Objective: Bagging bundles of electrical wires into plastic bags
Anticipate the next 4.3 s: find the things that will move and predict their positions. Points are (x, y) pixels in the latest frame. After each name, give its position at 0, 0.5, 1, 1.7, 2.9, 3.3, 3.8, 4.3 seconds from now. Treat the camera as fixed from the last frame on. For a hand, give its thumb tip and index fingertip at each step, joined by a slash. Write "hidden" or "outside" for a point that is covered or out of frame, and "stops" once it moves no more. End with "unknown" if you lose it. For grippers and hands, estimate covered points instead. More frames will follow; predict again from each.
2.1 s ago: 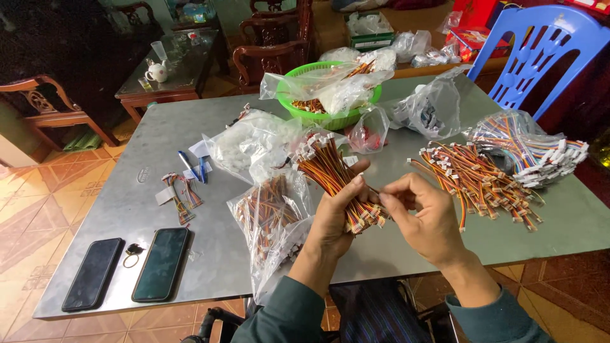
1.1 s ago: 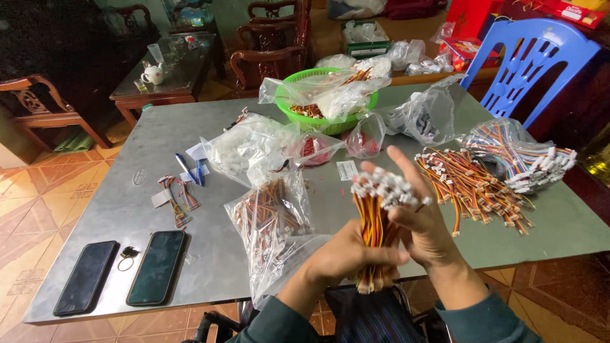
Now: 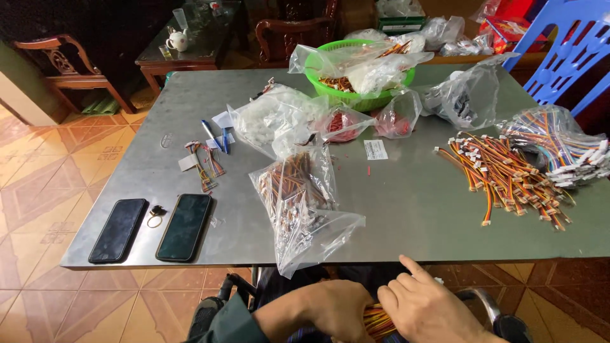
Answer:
bundle of orange wires with white connectors: (383, 319) (397, 315) (361, 270) (387, 223) (394, 213) (395, 210) (389, 209) (390, 209)
clear zip bag of orange wires: (300, 205) (300, 205) (306, 192) (319, 192) (323, 201) (324, 207) (322, 216) (324, 220)
left hand: outside/(354, 336) (393, 333)/(377, 339) (305, 219)/(307, 211) (359, 191)/(355, 201) (409, 257)/(367, 236) (382, 231)/(367, 250) (390, 237)/(385, 235) (397, 237)/(385, 249)
right hand: (396, 292)/(398, 307) (369, 326)/(348, 291) (373, 289)/(341, 228) (387, 226)/(373, 205) (387, 263)/(364, 186) (378, 218)/(358, 193) (372, 223)/(354, 201) (376, 217)/(355, 197)

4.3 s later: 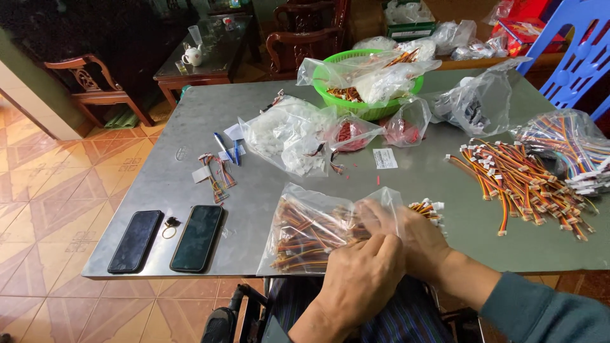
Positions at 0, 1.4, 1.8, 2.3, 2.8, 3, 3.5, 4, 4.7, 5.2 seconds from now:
bundle of orange wires with white connectors: (396, 219) (397, 221) (397, 211) (388, 201) (372, 198) (364, 199) (375, 204) (348, 201) hidden hidden
clear zip bag of orange wires: (326, 232) (355, 231) (352, 226) (349, 222) (339, 218) (334, 219) (342, 219) (330, 225) (313, 220) (361, 193)
left hand: (400, 248)/(388, 261) (339, 207)/(342, 200) (321, 215)/(314, 197) (341, 234)/(318, 188) (351, 206)/(351, 174) (346, 204)/(346, 194) (354, 204)/(350, 172) (397, 255)/(408, 239) (331, 202)/(344, 203) (311, 142)/(327, 142)
right hand: (381, 227)/(360, 207) (382, 233)/(378, 205) (397, 221)/(382, 208) (390, 218)/(380, 209) (369, 211)/(366, 210) (362, 216)/(363, 207) (420, 183)/(401, 170) (439, 190)/(396, 163) (367, 175)/(356, 182) (394, 128)/(401, 150)

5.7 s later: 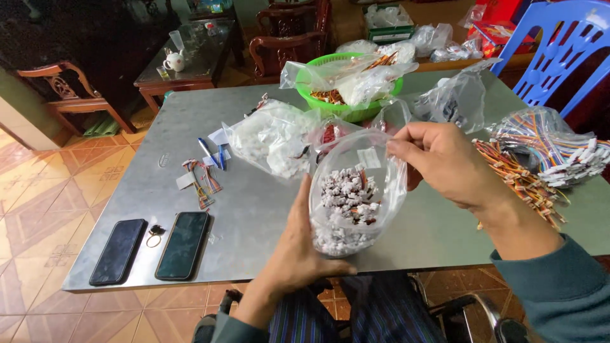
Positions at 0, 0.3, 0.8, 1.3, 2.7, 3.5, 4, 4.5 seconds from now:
clear zip bag of orange wires: (353, 200) (352, 188) (348, 200) (353, 200) (355, 201) (357, 210) (361, 218) (365, 214)
left hand: (354, 273)/(301, 178) (351, 243)/(315, 177) (361, 257)/(315, 176) (356, 246)/(325, 176) (348, 249)/(297, 169) (352, 264)/(316, 169) (364, 276)/(327, 176) (362, 264)/(330, 175)
right hand: (388, 144)/(394, 162) (396, 131)/(397, 145) (352, 179)/(354, 186) (404, 184)/(397, 189) (374, 163)/(373, 158) (400, 193)/(388, 185) (339, 188)/(353, 193) (408, 210)/(420, 209)

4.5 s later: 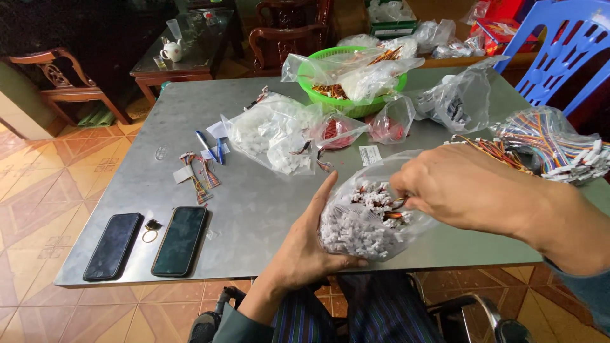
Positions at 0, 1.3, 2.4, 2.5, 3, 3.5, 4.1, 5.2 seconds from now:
clear zip bag of orange wires: (370, 212) (380, 212) (371, 215) (375, 215) (375, 217) (341, 204) (345, 207) (331, 225)
left hand: (366, 263)/(334, 171) (363, 246)/(353, 186) (362, 247)/(350, 187) (366, 249)/(349, 188) (362, 241)/(354, 191) (367, 266)/(364, 184) (379, 251)/(364, 178) (306, 185)/(306, 188)
right hand: (412, 207)/(425, 207) (421, 186)/(414, 183) (408, 206)/(428, 206) (407, 197)/(429, 197) (405, 199)/(407, 204) (406, 214)/(399, 202) (429, 203)/(398, 192) (371, 199)/(354, 186)

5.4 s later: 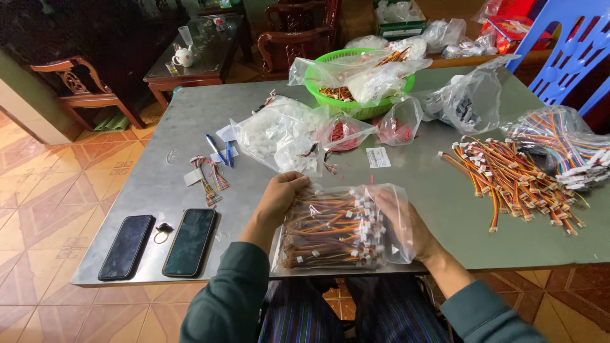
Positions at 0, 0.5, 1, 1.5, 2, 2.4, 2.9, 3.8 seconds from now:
clear zip bag of orange wires: (338, 229) (332, 230) (319, 233) (302, 220) (280, 216) stops
loose bunch of orange wires: (503, 177) (503, 177) (503, 177) (512, 177) (446, 178) (442, 188) (443, 186) (434, 190)
left hand: (311, 179)/(314, 185) (311, 179)/(313, 185) (299, 179)/(302, 184) (365, 250)/(370, 232) (453, 262)/(419, 217) (412, 218)/(406, 214) (429, 196)/(399, 182) (472, 212)/(405, 158)
right hand: (381, 209)/(367, 196) (366, 199)/(356, 192) (368, 212)/(347, 211) (475, 176)/(489, 158) (437, 179)/(430, 167) (479, 186)/(473, 177) (467, 180)/(468, 181) (461, 206)/(464, 192)

